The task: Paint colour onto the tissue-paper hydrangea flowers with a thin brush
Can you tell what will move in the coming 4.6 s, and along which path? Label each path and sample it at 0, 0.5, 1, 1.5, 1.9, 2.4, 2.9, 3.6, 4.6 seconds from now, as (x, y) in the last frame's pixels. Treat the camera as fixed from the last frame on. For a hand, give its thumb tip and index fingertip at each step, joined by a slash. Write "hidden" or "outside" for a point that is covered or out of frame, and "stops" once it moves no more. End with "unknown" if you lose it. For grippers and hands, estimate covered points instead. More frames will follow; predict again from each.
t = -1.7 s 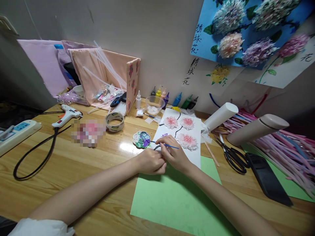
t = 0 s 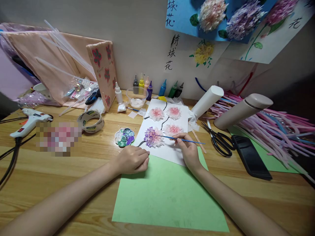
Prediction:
thin blue paintbrush: (180, 140) (181, 140) (180, 139) (179, 139) (181, 140) (181, 141) (142, 144) (174, 144) (184, 148)
right hand: (178, 138)/(175, 138) (177, 138)/(174, 138) (177, 138)/(174, 137) (177, 137)/(174, 138) (178, 138)/(174, 138) (178, 140)/(173, 139) (138, 144)/(133, 146) (168, 143)/(162, 143) (179, 147)/(173, 148)

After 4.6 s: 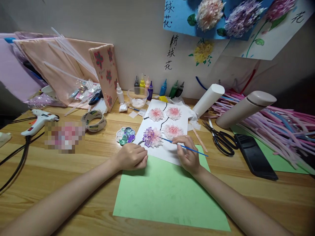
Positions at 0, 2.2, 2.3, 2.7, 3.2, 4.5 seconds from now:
thin blue paintbrush: (183, 146) (146, 136) (143, 137) (182, 143) (181, 145) (179, 148)
right hand: (178, 145)/(172, 146) (139, 137)/(137, 141) (141, 137)/(138, 140) (178, 141)/(173, 141) (175, 144)/(170, 146) (173, 146)/(168, 146)

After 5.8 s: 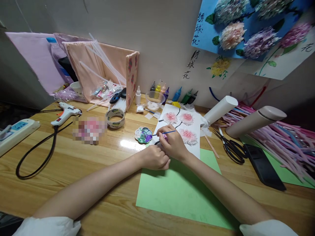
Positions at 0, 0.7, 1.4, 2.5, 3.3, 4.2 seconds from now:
thin blue paintbrush: (163, 133) (197, 150) (194, 150) (197, 153) (166, 135) (197, 142)
left hand: (168, 161)/(162, 159) (167, 157)/(161, 159) (167, 156)/(161, 159) (167, 156)/(161, 158) (168, 159)/(162, 158) (166, 155)/(162, 158)
right hand: (160, 133)/(157, 137) (191, 147)/(187, 148) (189, 147)/(185, 148) (190, 149)/(186, 149) (162, 136)/(159, 138) (195, 141)/(186, 139)

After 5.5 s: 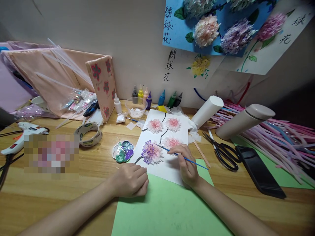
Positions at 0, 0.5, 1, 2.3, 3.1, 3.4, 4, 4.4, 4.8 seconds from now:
thin blue paintbrush: (181, 156) (177, 155) (179, 156) (180, 156) (138, 150) (143, 151) (180, 158) (178, 155) (177, 153)
right hand: (179, 154)/(168, 154) (176, 153)/(167, 153) (177, 154)/(167, 155) (179, 154)/(170, 155) (134, 150)/(134, 156) (139, 151)/(137, 157) (178, 157)/(172, 157) (177, 154)/(170, 155) (176, 152)/(169, 154)

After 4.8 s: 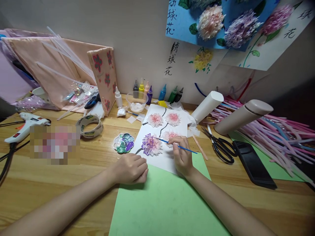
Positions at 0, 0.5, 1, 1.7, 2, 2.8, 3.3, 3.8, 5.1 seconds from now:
thin blue paintbrush: (176, 145) (175, 144) (176, 145) (178, 146) (176, 145) (146, 140) (143, 139) (176, 158) (174, 156)
left hand: (145, 167)/(142, 171) (145, 168)/(142, 171) (145, 167)/(142, 171) (145, 167)/(142, 171) (145, 167)/(142, 171) (147, 172)/(142, 175) (148, 177)/(142, 178) (145, 169)/(142, 175) (145, 169)/(143, 174)
right hand: (175, 144)/(168, 145) (174, 143)/(168, 144) (174, 143)/(168, 144) (178, 145)/(171, 145) (176, 145)/(171, 144) (143, 139)/(141, 146) (141, 136)/(139, 142) (173, 156)/(165, 155) (171, 154)/(164, 155)

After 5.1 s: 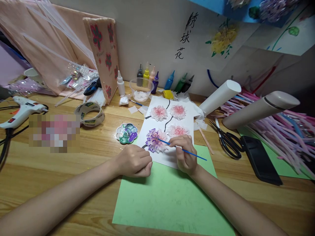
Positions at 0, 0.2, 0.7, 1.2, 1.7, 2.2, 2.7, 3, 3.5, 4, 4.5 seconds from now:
thin blue paintbrush: (182, 149) (185, 150) (182, 151) (156, 137) (170, 126) (170, 127) (172, 126) (178, 125) (157, 136) (175, 119) (182, 116)
right hand: (178, 147)/(170, 147) (181, 147)/(172, 148) (177, 148)/(169, 147) (152, 135)/(146, 140) (164, 125)/(158, 131) (164, 126)/(160, 133) (166, 125)/(161, 133) (170, 124)/(163, 131) (152, 136)/(146, 138) (168, 118)/(163, 124) (175, 113)/(170, 122)

